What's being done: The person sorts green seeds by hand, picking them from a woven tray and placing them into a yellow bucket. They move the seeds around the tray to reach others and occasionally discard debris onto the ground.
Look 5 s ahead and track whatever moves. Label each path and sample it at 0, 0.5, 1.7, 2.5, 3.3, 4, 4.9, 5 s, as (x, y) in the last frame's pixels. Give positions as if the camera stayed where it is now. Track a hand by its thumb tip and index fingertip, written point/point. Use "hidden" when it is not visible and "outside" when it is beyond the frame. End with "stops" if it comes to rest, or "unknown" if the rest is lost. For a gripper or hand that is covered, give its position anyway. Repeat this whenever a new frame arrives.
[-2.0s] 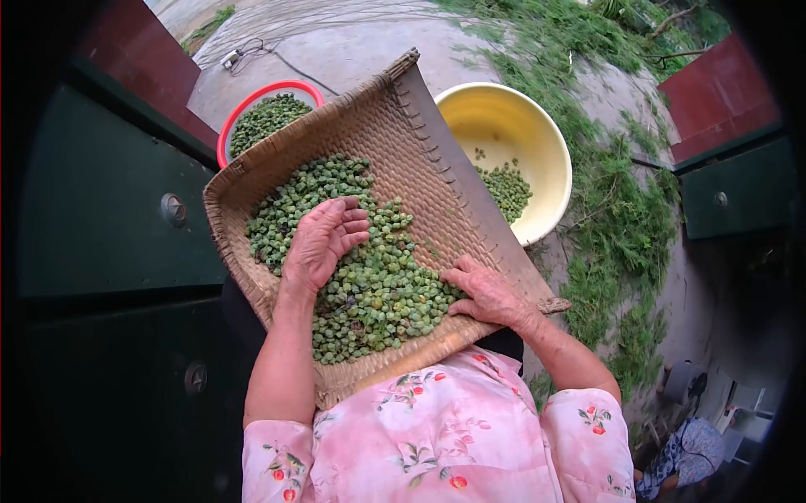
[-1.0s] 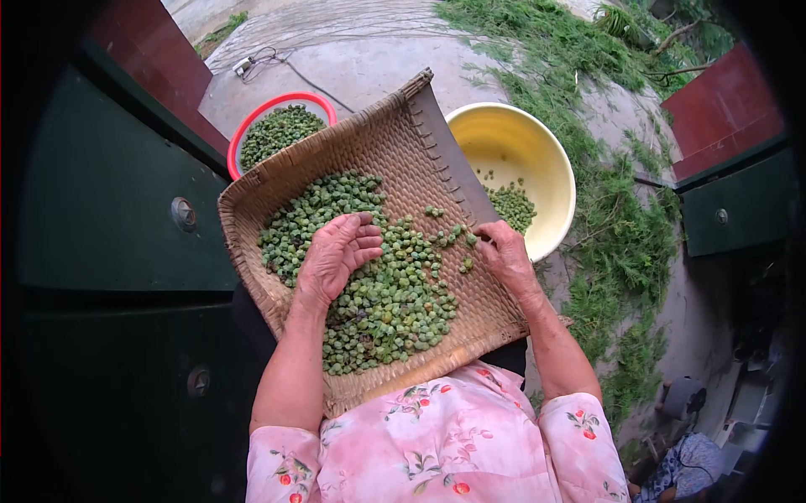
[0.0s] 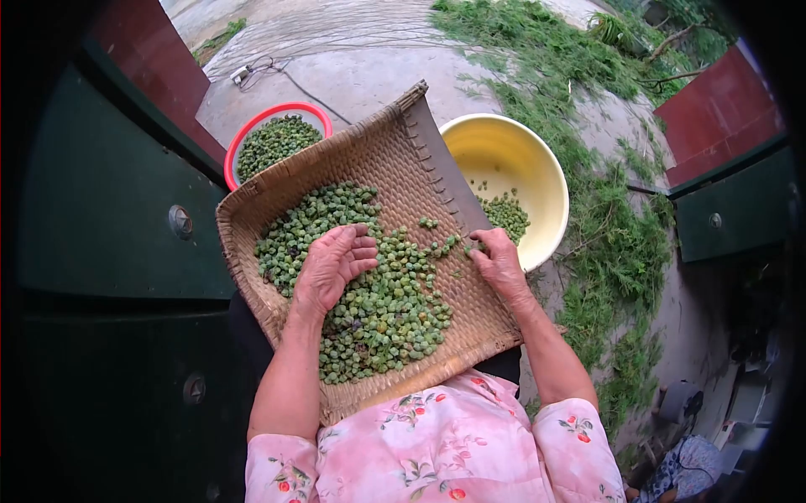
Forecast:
right hand: (476, 252)/(475, 235) (513, 217)/(511, 197) (458, 223)/(452, 203) (457, 251)/(444, 230) (446, 245)/(439, 236) (497, 215)/(491, 200) (440, 268)/(428, 255) (448, 254)/(439, 241)

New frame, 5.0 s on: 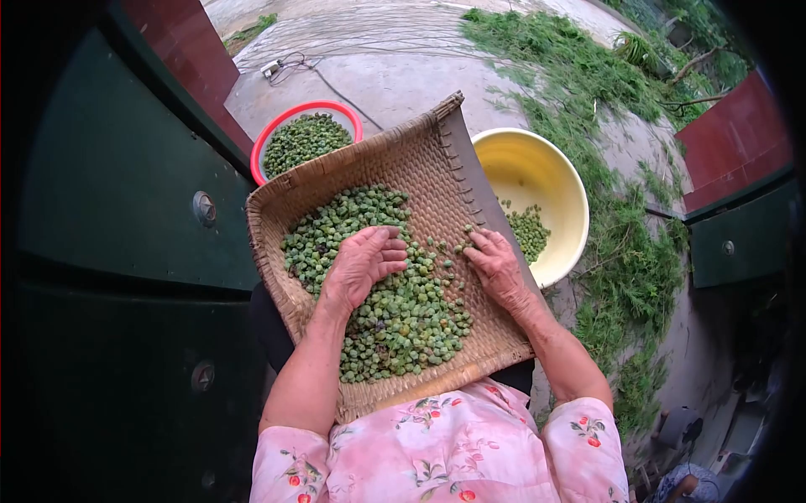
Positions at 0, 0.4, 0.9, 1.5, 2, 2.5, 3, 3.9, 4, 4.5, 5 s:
single green seed: hidden hidden hidden hidden hidden hidden hidden (458, 268) (457, 272) (489, 273) hidden
right hand: (473, 263)/(467, 251) (455, 240)/(450, 228) (475, 226)/(476, 216) (438, 240)/(437, 236) (427, 257)/(425, 252) (576, 278)/(577, 271) (533, 268)/(534, 262) (466, 272)/(468, 257) (464, 277)/(465, 262) (497, 264)/(501, 250) (467, 292)/(461, 288)

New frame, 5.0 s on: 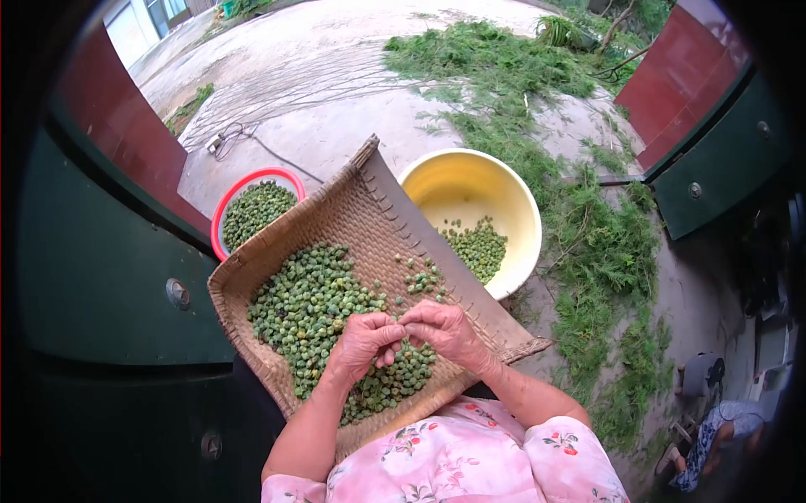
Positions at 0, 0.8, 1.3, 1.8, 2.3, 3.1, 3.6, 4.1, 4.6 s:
left hand: (401, 326)/(400, 335) (312, 280)/(319, 285) (317, 281)/(323, 285) (322, 282)/(327, 285) (347, 293)/(352, 291) (369, 305)/(370, 297) (399, 320)/(400, 323) (399, 326)/(395, 330) (402, 333)/(403, 327)
right hand: (409, 325)/(404, 322) (450, 295)/(445, 287) (468, 267)/(465, 250) (434, 282)/(436, 274) (481, 260)/(481, 254) (409, 291)/(412, 288) (398, 316)/(397, 312) (403, 320)/(400, 323) (510, 298)/(506, 290)

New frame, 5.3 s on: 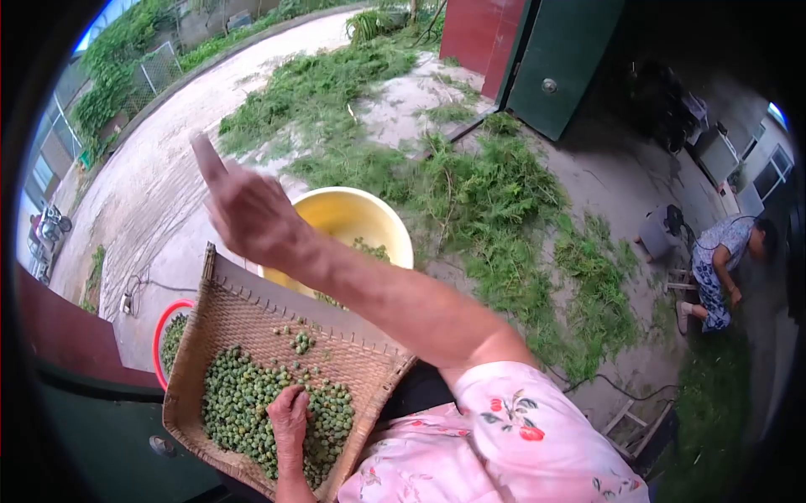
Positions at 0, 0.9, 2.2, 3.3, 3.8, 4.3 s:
left hand: (304, 395)/(303, 388) (229, 400)/(222, 396) (241, 395)/(235, 389) stops
right hand: (223, 211)/(217, 145) (344, 261)/(342, 249) (281, 329)/(275, 329) (340, 278)/(338, 264) (459, 248)/(458, 235) (302, 355)/(285, 337)

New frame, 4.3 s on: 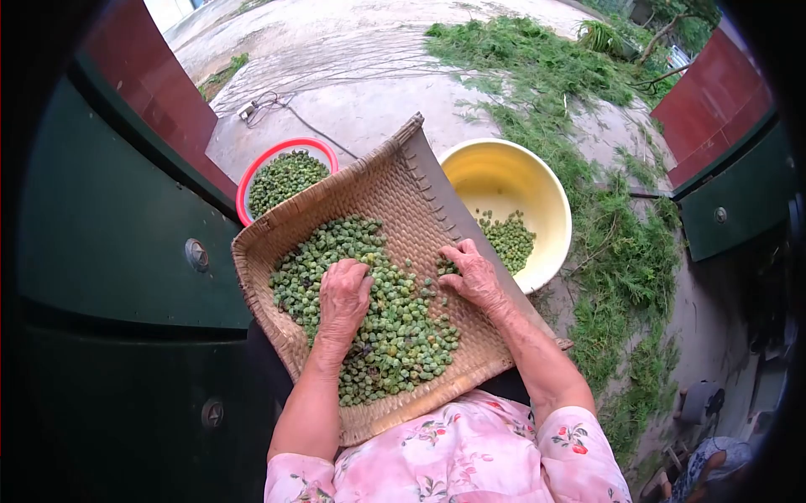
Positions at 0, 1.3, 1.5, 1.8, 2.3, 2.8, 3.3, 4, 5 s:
small handful of green seeds: (448, 267) (367, 289) (376, 287) (431, 270) (502, 248) hidden hidden hidden hidden
left hand: (368, 280)/(365, 269) (342, 264)/(363, 268) (356, 271)/(372, 263) (426, 300)/(425, 280) (371, 266)/(370, 257) (353, 255)/(352, 248) (354, 257)/(353, 250) (358, 259)/(354, 253) (373, 268)/(370, 257)
right hand: (445, 280)/(443, 253) (371, 294)/(369, 276) (386, 279)/(379, 279) (397, 279)/(388, 282) (515, 229)/(498, 233) (462, 300)/(464, 289) (446, 304)/(442, 296) (430, 303)/(426, 286) (446, 295)/(442, 277)

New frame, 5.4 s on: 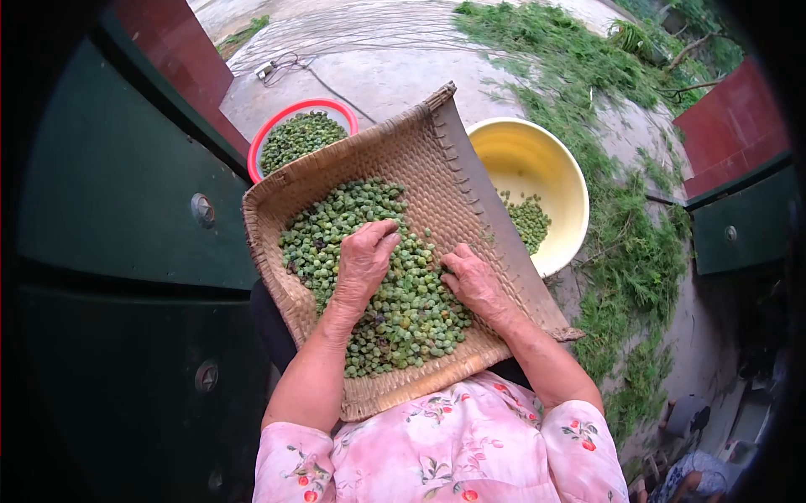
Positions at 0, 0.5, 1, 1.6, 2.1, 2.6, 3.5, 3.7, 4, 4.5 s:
single green seed: hidden hidden hidden (429, 263) (492, 240) hidden hidden hidden hidden hidden
left hand: (395, 236)/(393, 224) (399, 239)/(397, 228) (402, 241)/(400, 230) (421, 267)/(419, 260) (409, 249)/(407, 246) (341, 223)/(337, 220) (350, 225)/(346, 224) (362, 230)/(357, 228) stops
right hand: (446, 279)/(447, 263) (458, 267)/(454, 256) (442, 272)/(447, 262) (431, 273)/(429, 260) (494, 243)/(492, 231) (472, 237)/(472, 222) (490, 240)/(486, 222) (494, 241)/(490, 228) (494, 237)/(492, 226) (493, 240)/(486, 235)

